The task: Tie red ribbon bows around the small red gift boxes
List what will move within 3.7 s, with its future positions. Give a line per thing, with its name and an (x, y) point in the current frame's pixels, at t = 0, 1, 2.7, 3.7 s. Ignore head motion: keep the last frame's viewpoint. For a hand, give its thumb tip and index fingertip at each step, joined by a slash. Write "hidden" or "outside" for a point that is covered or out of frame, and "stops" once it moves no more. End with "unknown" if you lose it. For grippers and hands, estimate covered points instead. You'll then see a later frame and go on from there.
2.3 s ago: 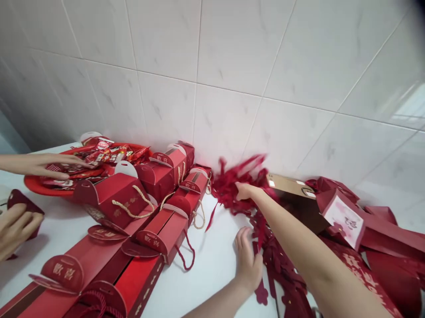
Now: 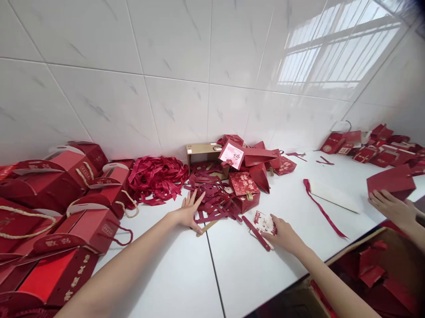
bunch of dark red paper strips: (211, 196) (215, 172) (212, 172) (210, 170)
stack of white printed cards: (265, 224) (260, 233) stops
long red paper strip: (256, 233) (248, 240) (249, 233) (249, 233)
left hand: (201, 234)/(203, 192) (209, 169)/(208, 166) (214, 166)/(209, 161) (233, 203)/(229, 199)
right hand: (264, 231)/(271, 215) (259, 236)/(261, 227) (262, 230)/(263, 227) (261, 230)/(265, 227)

